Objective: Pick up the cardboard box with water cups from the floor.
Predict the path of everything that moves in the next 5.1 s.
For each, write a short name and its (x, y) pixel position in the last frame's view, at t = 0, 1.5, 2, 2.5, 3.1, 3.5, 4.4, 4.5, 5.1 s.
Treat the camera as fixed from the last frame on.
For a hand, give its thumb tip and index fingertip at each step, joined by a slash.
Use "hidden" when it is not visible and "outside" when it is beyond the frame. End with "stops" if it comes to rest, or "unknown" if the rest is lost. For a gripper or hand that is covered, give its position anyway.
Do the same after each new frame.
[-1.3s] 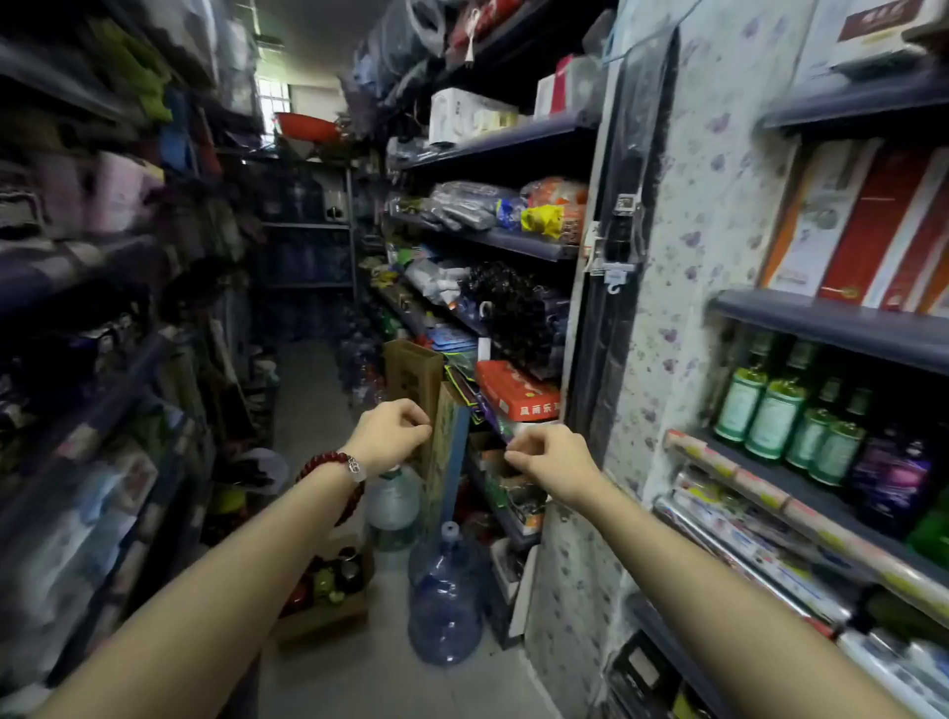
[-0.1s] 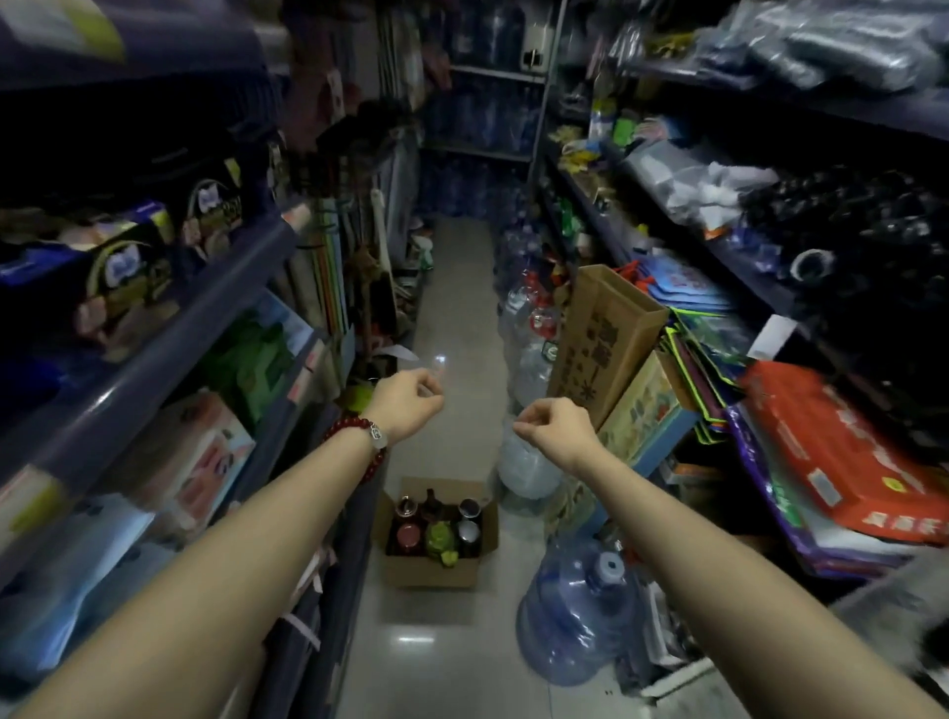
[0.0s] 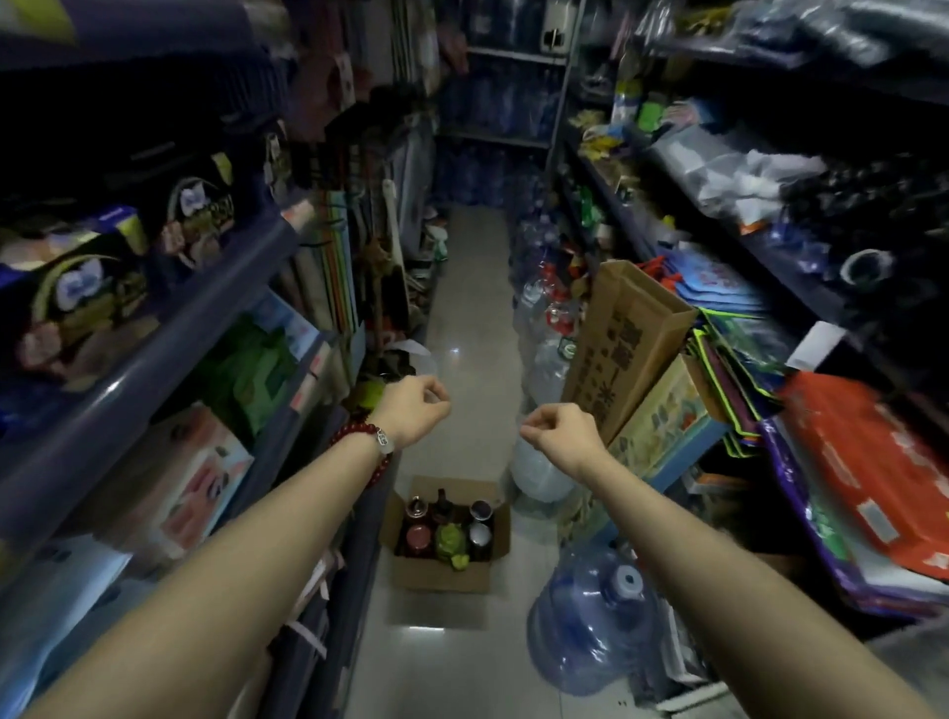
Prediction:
open cardboard box: (446, 537) (445, 542) (447, 545) (447, 550) (460, 526) (486, 459) (631, 528) (650, 563) outside
gold thermos: (417, 510) (417, 510) (417, 508) (419, 512) (430, 474) (458, 397) (637, 427) (659, 458) (802, 647)
dark navy thermos: (480, 513) (480, 513) (478, 510) (481, 514) (504, 477) (542, 413) (750, 537) (781, 584) outside
red thermos with black label: (418, 540) (418, 540) (418, 538) (421, 539) (432, 506) (457, 432) (610, 467) (630, 500) (729, 665)
clear glass cup with silver lid: (479, 537) (479, 537) (479, 535) (474, 537) (497, 504) (530, 441) (702, 565) (730, 614) outside
clear bottle with black cap and orange ring: (442, 508) (442, 508) (442, 510) (445, 513) (463, 473) (495, 401) (680, 465) (707, 502) outside
green plastic bottle with strap: (451, 541) (451, 541) (449, 537) (452, 542) (469, 507) (498, 439) (653, 518) (676, 558) outside
left hand: (450, 401)/(450, 398) (409, 499)/(394, 490) (406, 515)/(391, 509) (398, 521)/(395, 518) (405, 478)/(401, 476) (427, 400)/(423, 398) (593, 413)/(597, 416) (611, 438)/(610, 444) (750, 590)/(747, 599)
right hand: (519, 427)/(523, 430) (491, 513)/(505, 511) (489, 524)/(511, 516) (500, 530)/(502, 526) (528, 493)/(533, 491) (568, 429)/(580, 429) (776, 587)/(796, 586) (810, 641)/(835, 645) outside

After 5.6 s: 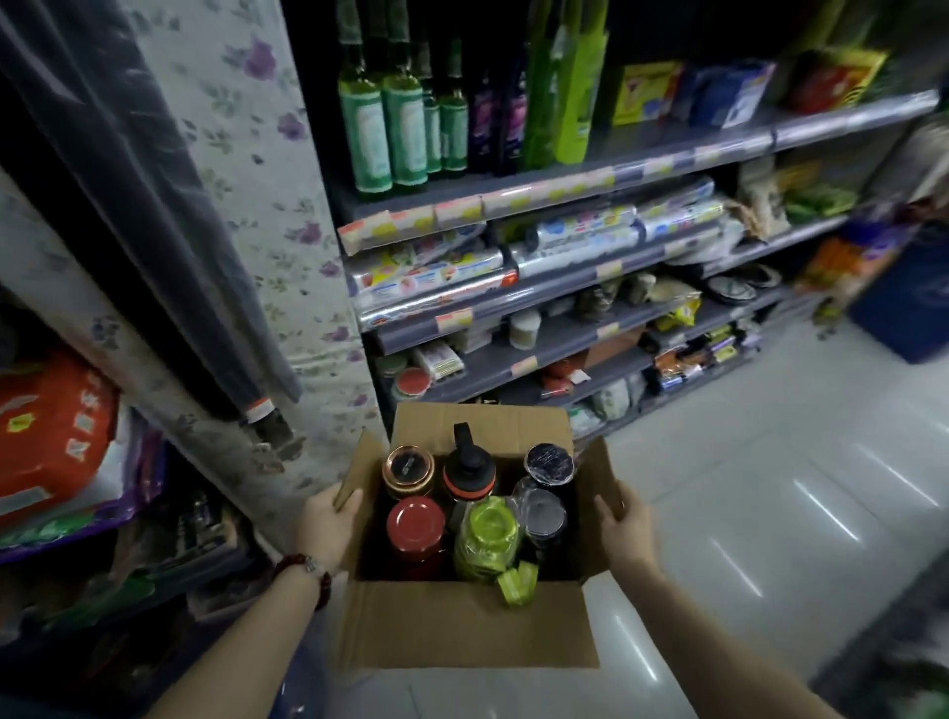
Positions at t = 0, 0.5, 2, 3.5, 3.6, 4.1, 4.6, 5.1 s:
open cardboard box: (474, 540) (624, 486) (722, 375) (630, 578) (613, 601) (546, 659) (523, 661) (520, 660)
gold thermos: (408, 474) (586, 414) (685, 333) (638, 659) (621, 688) outside outside outside
dark navy thermos: (547, 470) (704, 440) (746, 323) (560, 525) (543, 554) (489, 630) (477, 631) (477, 627)
red thermos with black label: (417, 535) (589, 465) (715, 358) (682, 612) (661, 636) (577, 693) (549, 688) (553, 689)
clear glass cup with silver lid: (540, 522) (689, 485) (754, 356) (596, 527) (579, 552) (520, 622) (503, 625) (503, 614)
clear bottle with black cap and orange ring: (469, 474) (637, 427) (715, 328) (609, 591) (591, 619) (527, 684) (507, 679) (508, 678)
green plastic bottle with strap: (488, 537) (647, 482) (742, 360) (643, 554) (624, 579) (551, 646) (529, 647) (533, 646)
left hand: (358, 496)/(362, 510) (546, 416)/(546, 421) (661, 352)/(649, 358) (688, 694)/(670, 711) outside outside outside outside
right hand: (598, 501)/(607, 484) (759, 473)/(767, 464) (794, 323)/(784, 319) (570, 480)/(549, 482) (553, 507)/(534, 509) (495, 586)/(482, 590) (483, 595)/(472, 597) (478, 592)/(455, 579)

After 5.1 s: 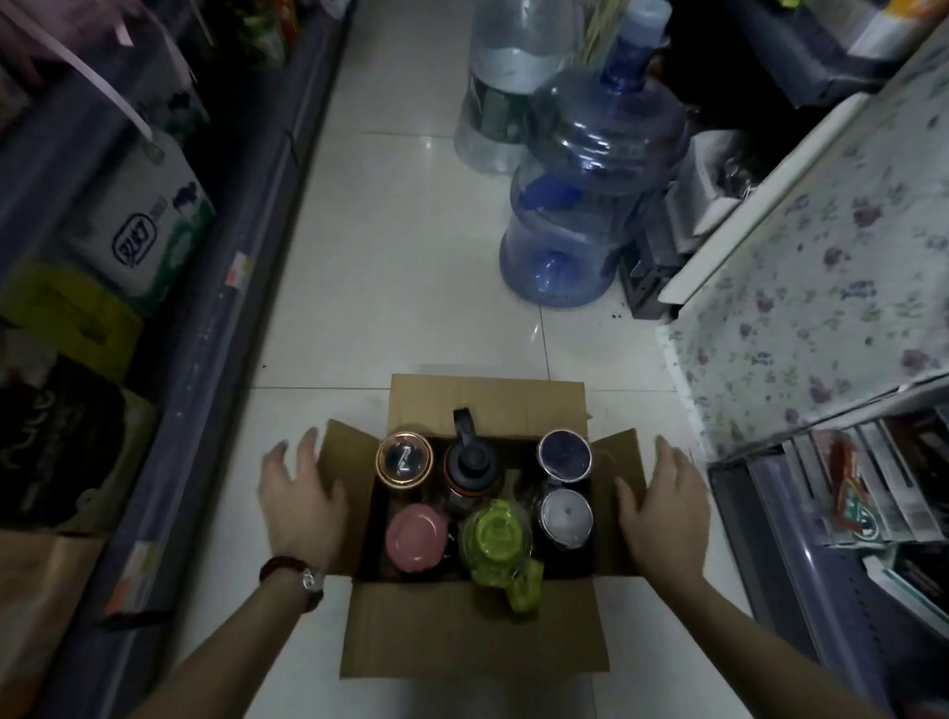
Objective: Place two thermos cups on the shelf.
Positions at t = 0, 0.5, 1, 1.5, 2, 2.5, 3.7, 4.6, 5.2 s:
gold thermos: (405, 465) (414, 454) (402, 445) outside hidden hidden hidden hidden hidden
dark navy thermos: (564, 460) (561, 456) (561, 445) outside hidden hidden hidden hidden hidden
left hand: (340, 485)/(308, 435) (449, 469)/(426, 410) (436, 467)/(394, 402) outside unknown
right hand: (622, 484)/(661, 444) (538, 459)/(563, 421) (527, 457)/(576, 415) outside unknown

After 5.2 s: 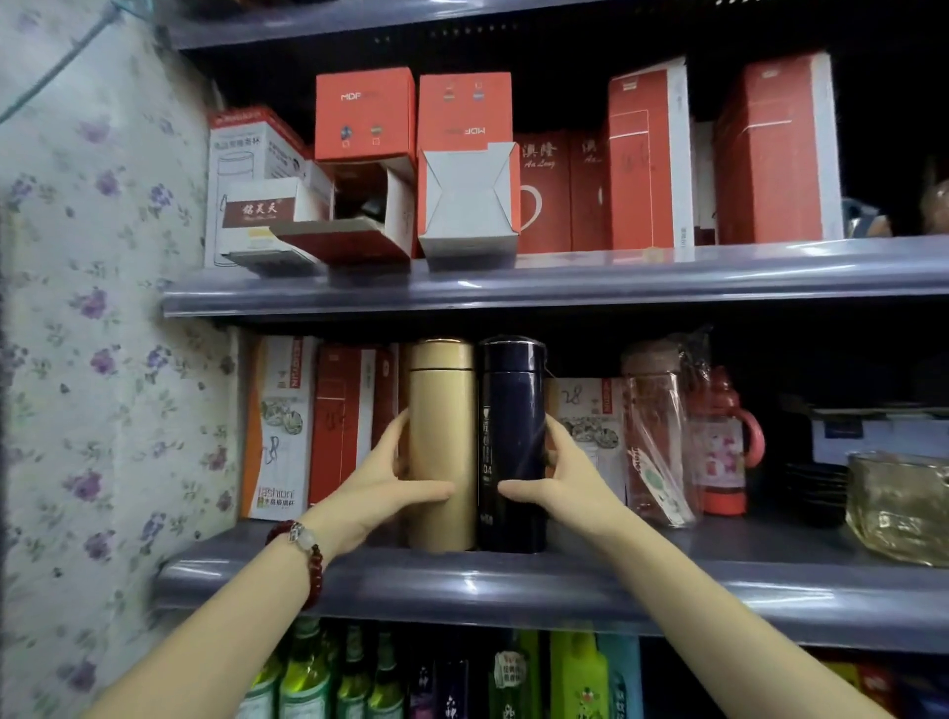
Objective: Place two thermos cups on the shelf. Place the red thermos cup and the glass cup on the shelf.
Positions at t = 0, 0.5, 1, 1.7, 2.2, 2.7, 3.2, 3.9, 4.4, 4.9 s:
dark navy thermos: (512, 445) (499, 442) (496, 430) stops
left hand: (454, 493)/(418, 406) (456, 486)/(413, 406) (418, 473)/(397, 434) outside unknown
right hand: (496, 493)/(514, 419) (477, 477)/(523, 411) (472, 474)/(505, 424) outside unknown

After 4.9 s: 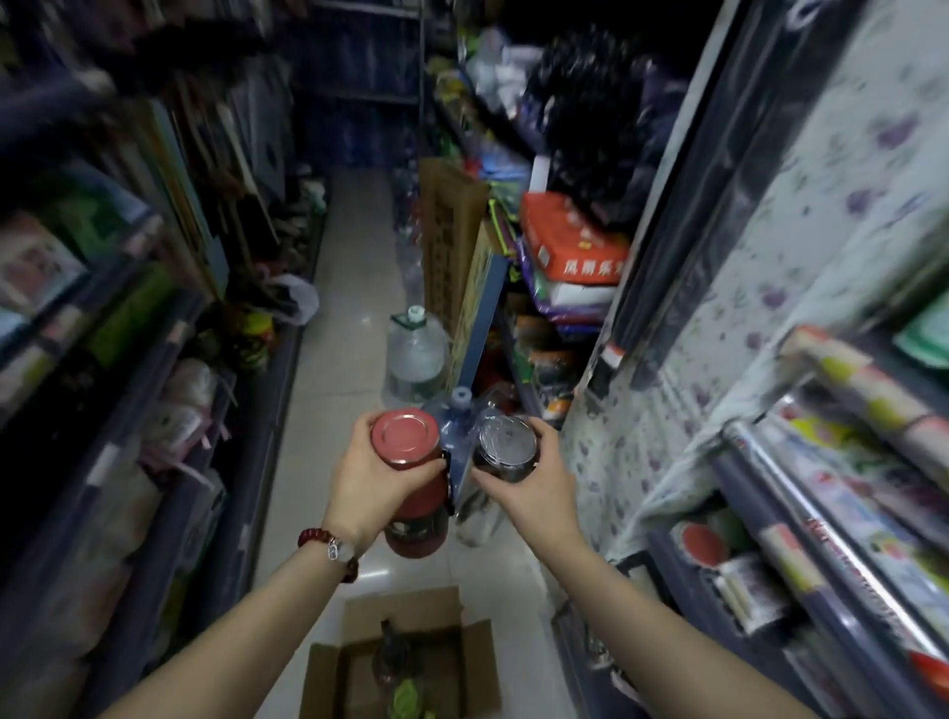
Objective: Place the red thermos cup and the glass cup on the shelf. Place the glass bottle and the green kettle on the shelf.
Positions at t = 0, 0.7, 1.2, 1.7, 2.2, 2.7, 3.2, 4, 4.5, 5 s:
red thermos with black label: (411, 485) (636, 180) hidden hidden hidden hidden hidden hidden hidden hidden
clear glass cup with silver lid: (494, 477) (814, 275) hidden hidden hidden hidden hidden hidden hidden hidden
left hand: (450, 466)/(402, 416) (803, 95)/(734, 49) unknown
right hand: (467, 469)/(513, 417) (796, 170)/(903, 109) unknown

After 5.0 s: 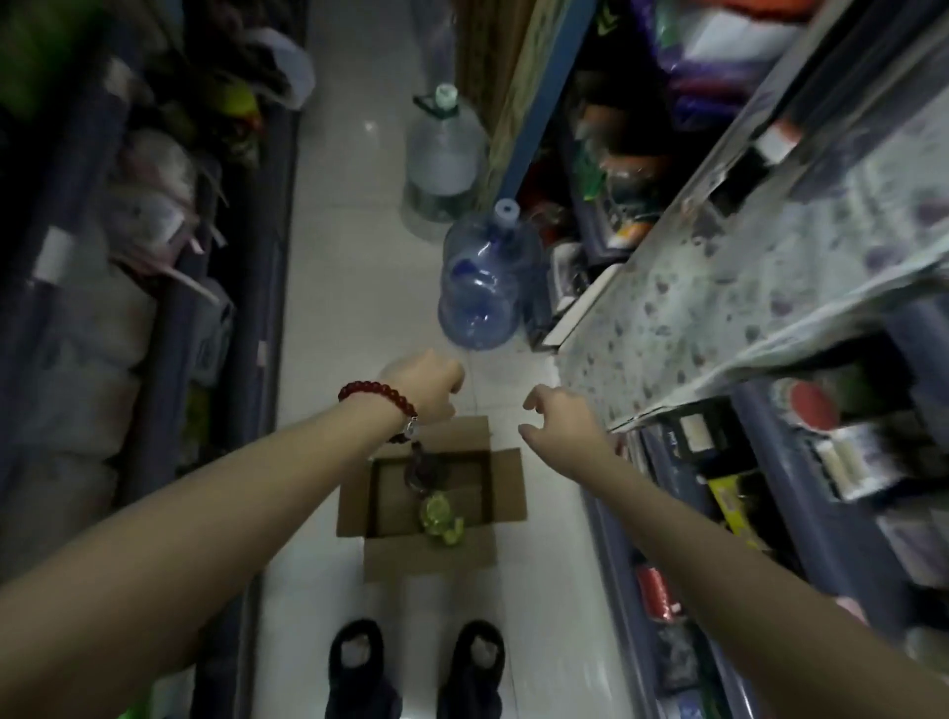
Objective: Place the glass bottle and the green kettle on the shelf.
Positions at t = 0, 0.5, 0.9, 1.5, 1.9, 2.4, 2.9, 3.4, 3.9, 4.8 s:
clear bottle with black cap and orange ring: (424, 473) (424, 473) (419, 484) (425, 484) (450, 465) (634, 279) hidden hidden hidden hidden
green plastic bottle with strap: (437, 516) (437, 516) (429, 511) (450, 503) (484, 477) (690, 326) hidden hidden hidden hidden
left hand: (451, 400)/(454, 385) (437, 460)/(434, 439) (426, 474)/(426, 456) (440, 468)/(432, 454) (466, 435)/(455, 417) (604, 268)/(596, 222) outside unknown
right hand: (523, 422)/(527, 404) (451, 497)/(464, 476) (410, 524)/(441, 489) (445, 506)/(467, 477) (479, 465)/(502, 442) (617, 325)/(671, 266) outside unknown

